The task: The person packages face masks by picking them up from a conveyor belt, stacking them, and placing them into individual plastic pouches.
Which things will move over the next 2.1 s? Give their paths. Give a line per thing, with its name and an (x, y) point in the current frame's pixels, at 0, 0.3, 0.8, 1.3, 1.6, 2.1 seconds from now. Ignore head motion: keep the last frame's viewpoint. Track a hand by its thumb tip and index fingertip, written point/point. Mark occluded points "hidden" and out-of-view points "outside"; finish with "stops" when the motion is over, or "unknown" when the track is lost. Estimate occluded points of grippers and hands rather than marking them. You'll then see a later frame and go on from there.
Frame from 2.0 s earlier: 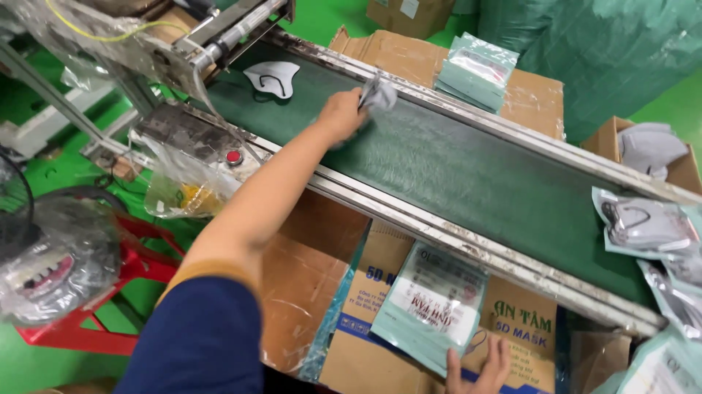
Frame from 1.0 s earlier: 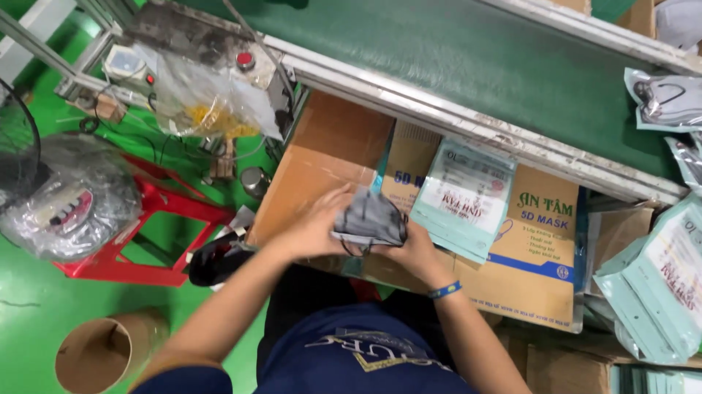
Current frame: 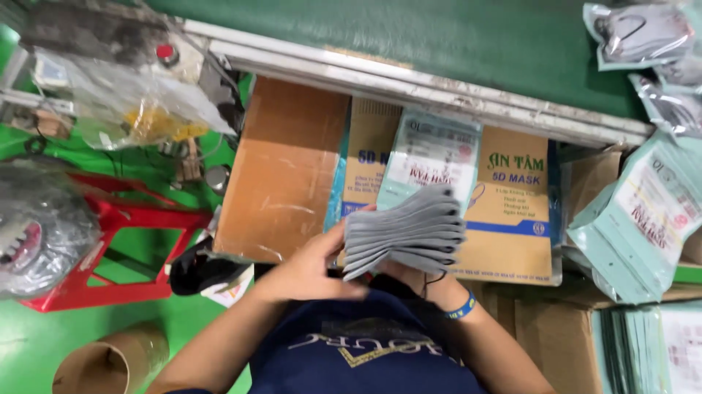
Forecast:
stack of gray face masks: (404, 233) (357, 277) (405, 281) (415, 252) (386, 217) (407, 201)
teal plastic mask pouch: (432, 159) (432, 159) (432, 175) (440, 192) (440, 205) (410, 200)
left hand: (358, 300)/(370, 209) (344, 280)/(362, 264) (399, 274)/(398, 253) (393, 254)/(402, 242) (376, 214)/(382, 197) (375, 231)/(393, 223)
right hand: (408, 256)/(380, 229) (422, 245)/(420, 227) (430, 222)/(434, 210) (440, 192)/(427, 187) (422, 207)/(417, 191) (379, 246)/(380, 213)

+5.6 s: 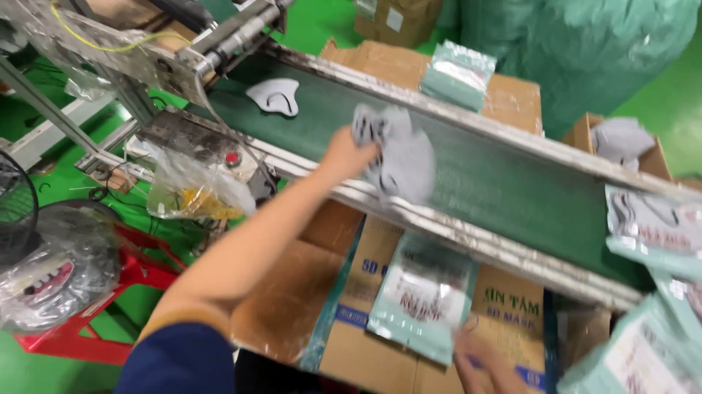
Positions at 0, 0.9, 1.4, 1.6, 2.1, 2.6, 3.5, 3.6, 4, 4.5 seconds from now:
stack of gray face masks: (395, 153) (332, 340) (343, 345) (376, 336) (328, 341) outside (378, 298) (380, 303) outside outside
teal plastic mask pouch: (422, 298) (422, 298) (422, 298) (422, 298) (422, 298) (401, 290) (389, 326) (388, 323) outside outside
left hand: (378, 148)/(374, 137) (328, 350)/(340, 297) (337, 345)/(338, 315) (324, 389)/(339, 314) (316, 343)/(338, 301) (380, 389)/(391, 373) (364, 310)/(370, 300) (361, 314)/(372, 308) outside (349, 383)/(349, 372)
right hand: (445, 341)/(459, 312) (333, 356)/(344, 312) (344, 362)/(352, 329) (362, 358)/(361, 338) (414, 342)/(415, 324) (416, 323)/(410, 306) (365, 322)/(375, 289) (358, 329)/(368, 295) outside/(373, 362) (388, 381)/(381, 369)

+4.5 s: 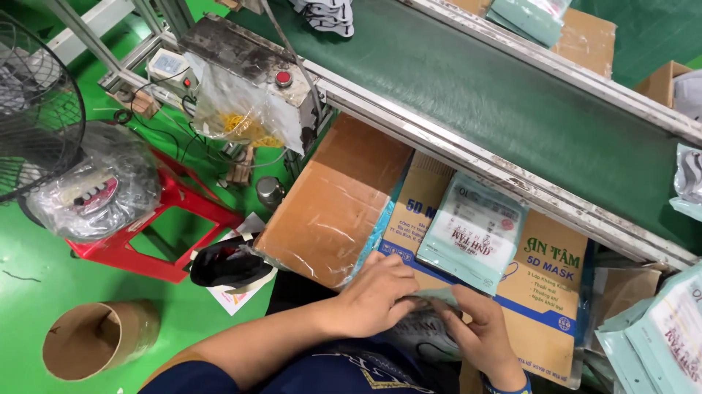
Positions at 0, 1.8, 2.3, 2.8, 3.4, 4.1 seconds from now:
stack of gray face masks: (426, 331) outside stops
teal plastic mask pouch: (428, 325) outside stops
stack of gray face masks: (326, 15) (326, 15) (326, 15) (485, 18) (451, 257) (401, 272)
left hand: (413, 308)/(414, 300) (364, 260)/(359, 253) (397, 89)/(396, 14) (414, 50)/(416, 40) (399, 274)/(409, 192) (383, 271)/(393, 247)
right hand: (444, 312)/(438, 302) (510, 309)/(504, 315) unknown

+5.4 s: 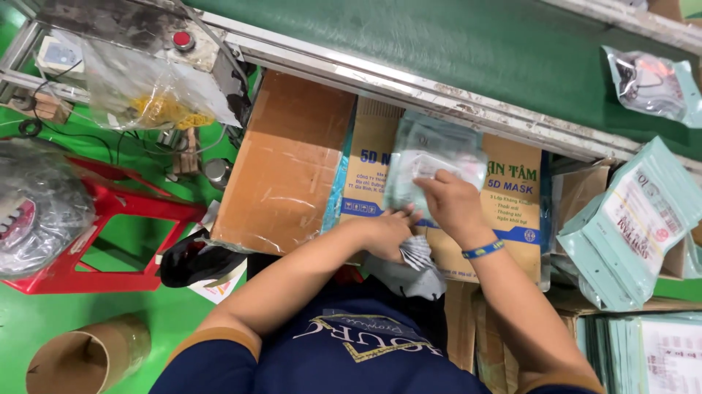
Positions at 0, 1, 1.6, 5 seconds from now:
stack of gray face masks: (410, 269) (426, 292) (428, 267) (667, 64)
teal plastic mask pouch: (433, 181) (414, 285) (424, 261) (668, 66)
left hand: (407, 263)/(417, 238) (399, 293)/(400, 288) (375, 254)/(382, 244) outside
right hand: (430, 190)/(420, 182) (397, 265)/(403, 233) (426, 260)/(424, 252) (493, 212)/(503, 196)

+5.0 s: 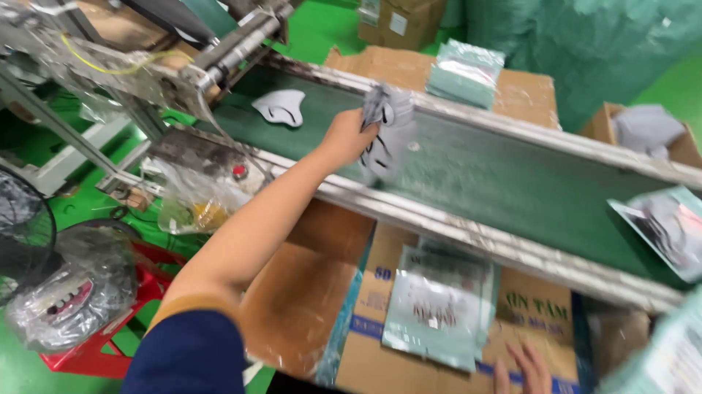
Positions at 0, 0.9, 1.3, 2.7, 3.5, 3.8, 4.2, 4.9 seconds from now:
stack of gray face masks: (386, 131) (348, 322) (368, 320) outside (380, 316) (401, 322) outside outside
teal plastic mask pouch: (434, 310) (434, 310) (434, 310) (432, 296) (425, 318) (418, 318) outside outside
left hand: (376, 129)/(371, 124) (341, 343)/(343, 291) (357, 343)/(356, 303) (387, 393)/(404, 361) (381, 326)/(387, 308) (385, 335)/(399, 325) outside outside/(361, 392)
right hand: (498, 354)/(508, 337) (349, 358)/(365, 313) (358, 351)/(367, 326) (422, 317)/(408, 307) (387, 340)/(392, 303) (383, 355)/(388, 317) outside/(391, 357) outside

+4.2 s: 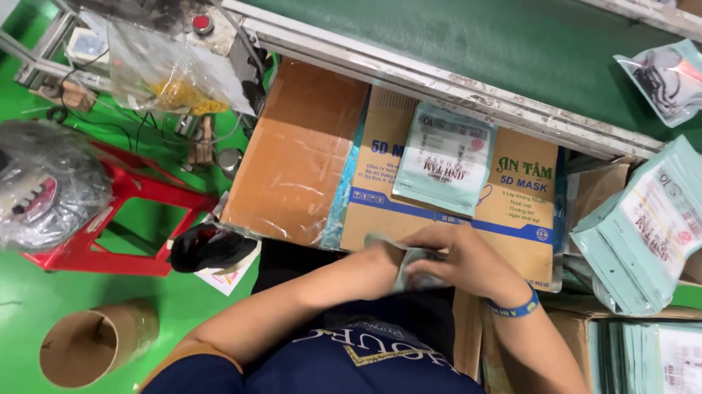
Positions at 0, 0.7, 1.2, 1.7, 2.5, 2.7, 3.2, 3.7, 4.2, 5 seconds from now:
stack of gray face masks: (422, 270) (417, 289) (462, 155) (663, 82) stops
teal plastic mask pouch: (415, 267) (419, 284) (463, 140) (670, 82) stops
stack of gray face masks: outside outside outside outside outside outside outside (420, 172) (374, 239) (312, 270)
left hand: (419, 285)/(424, 266) (395, 268)/(385, 259) (336, 187)/(339, 170) (333, 213)/(332, 204) (336, 175)/(329, 153) (335, 64)/outside outside (397, 194)/(395, 125) (366, 244)/(373, 207) (325, 221)/(338, 206)
right hand: (414, 262)/(409, 229) (443, 266)/(430, 258) (499, 178)/(500, 161) (456, 201)/(491, 181) (451, 209)/(479, 189) (452, 210)/(479, 190) (460, 212)/(493, 195) (415, 204)/(424, 178) (378, 247)/(381, 213) (431, 232)/(428, 216)

